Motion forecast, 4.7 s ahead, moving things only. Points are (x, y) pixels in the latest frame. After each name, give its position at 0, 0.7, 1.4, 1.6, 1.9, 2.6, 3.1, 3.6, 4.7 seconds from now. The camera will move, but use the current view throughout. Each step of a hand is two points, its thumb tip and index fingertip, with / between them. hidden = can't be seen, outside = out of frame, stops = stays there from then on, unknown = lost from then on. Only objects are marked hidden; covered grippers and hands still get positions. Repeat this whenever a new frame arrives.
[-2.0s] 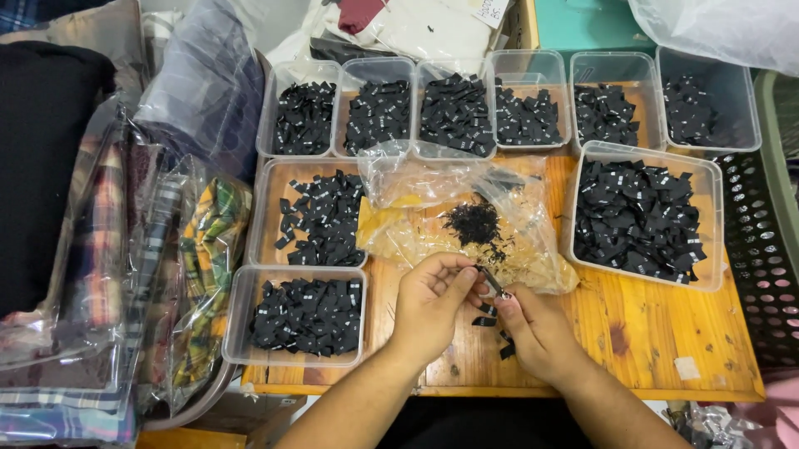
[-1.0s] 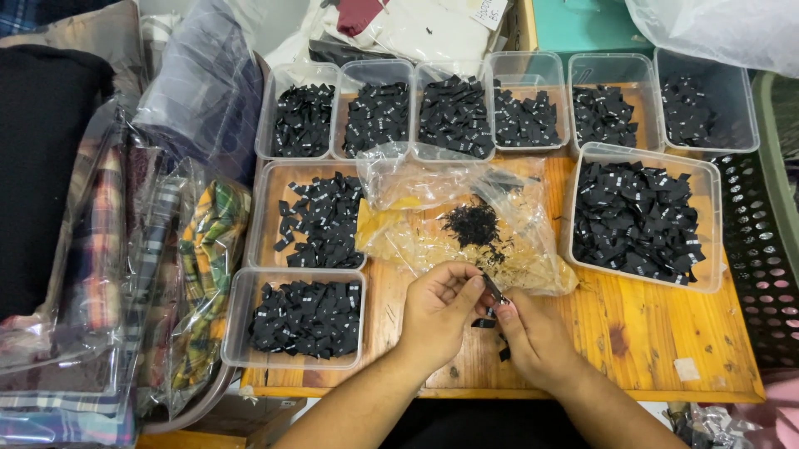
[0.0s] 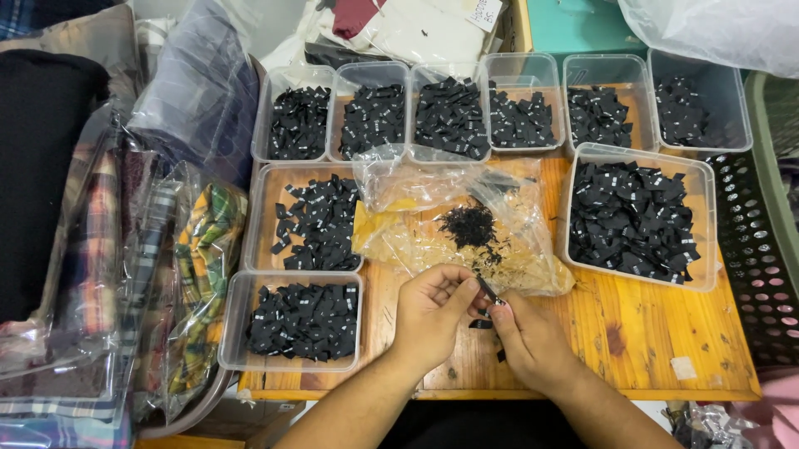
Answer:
small metal thread snips: (491, 293) (493, 293) (498, 288) (501, 287) (506, 285) (542, 277) (530, 285) (539, 290) (550, 286)
left hand: (477, 284)/(480, 283) (480, 286)/(483, 285) (480, 287)/(483, 286) (479, 285)/(483, 282) (479, 284)/(482, 274) (471, 295)/(479, 273) (281, 151)/(290, 145) (299, 158)/(300, 157) (483, 324)/(493, 295)
right hand: (498, 311)/(497, 321) (500, 307)/(497, 322) (507, 302)/(490, 308) (511, 300)/(500, 318) (515, 298)/(506, 318) (551, 287)/(532, 313) (539, 298)/(520, 318) (547, 300)/(528, 320) (561, 303)/(538, 319)

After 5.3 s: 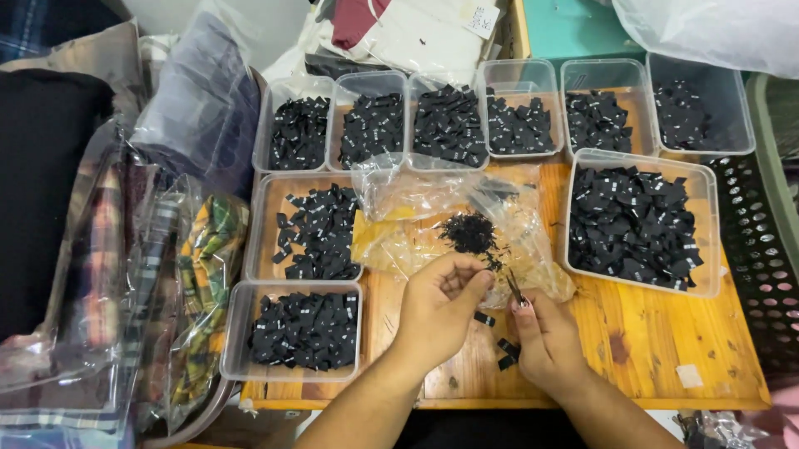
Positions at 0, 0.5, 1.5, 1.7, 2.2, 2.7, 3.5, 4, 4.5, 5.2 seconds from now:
small metal thread snips: (517, 293) (510, 293) (513, 298) (513, 298) (512, 299) (512, 298) (511, 296) (509, 296) (509, 294) (502, 287)
small black fabric label: (488, 271) (492, 273) (502, 283) (502, 283) (500, 284) (500, 284) (501, 284) (499, 283) (497, 283) (491, 276)
left hand: (489, 277)/(493, 276) (487, 278)/(491, 270) (501, 287)/(504, 281) (501, 287)/(504, 284) (500, 288)/(503, 283) (500, 287)/(505, 285) (502, 290)/(505, 283) (501, 289)/(504, 284) (500, 289)/(503, 286) (493, 283)/(498, 281)

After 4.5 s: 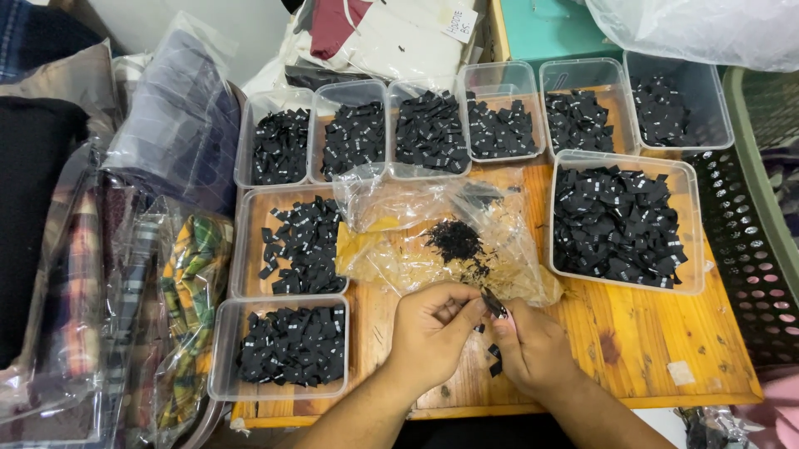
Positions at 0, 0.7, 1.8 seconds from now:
small black fabric label: (482, 296) (476, 289) (466, 280)
left hand: (484, 303)/(487, 300) (478, 296)/(482, 294) (445, 278)/(468, 269)

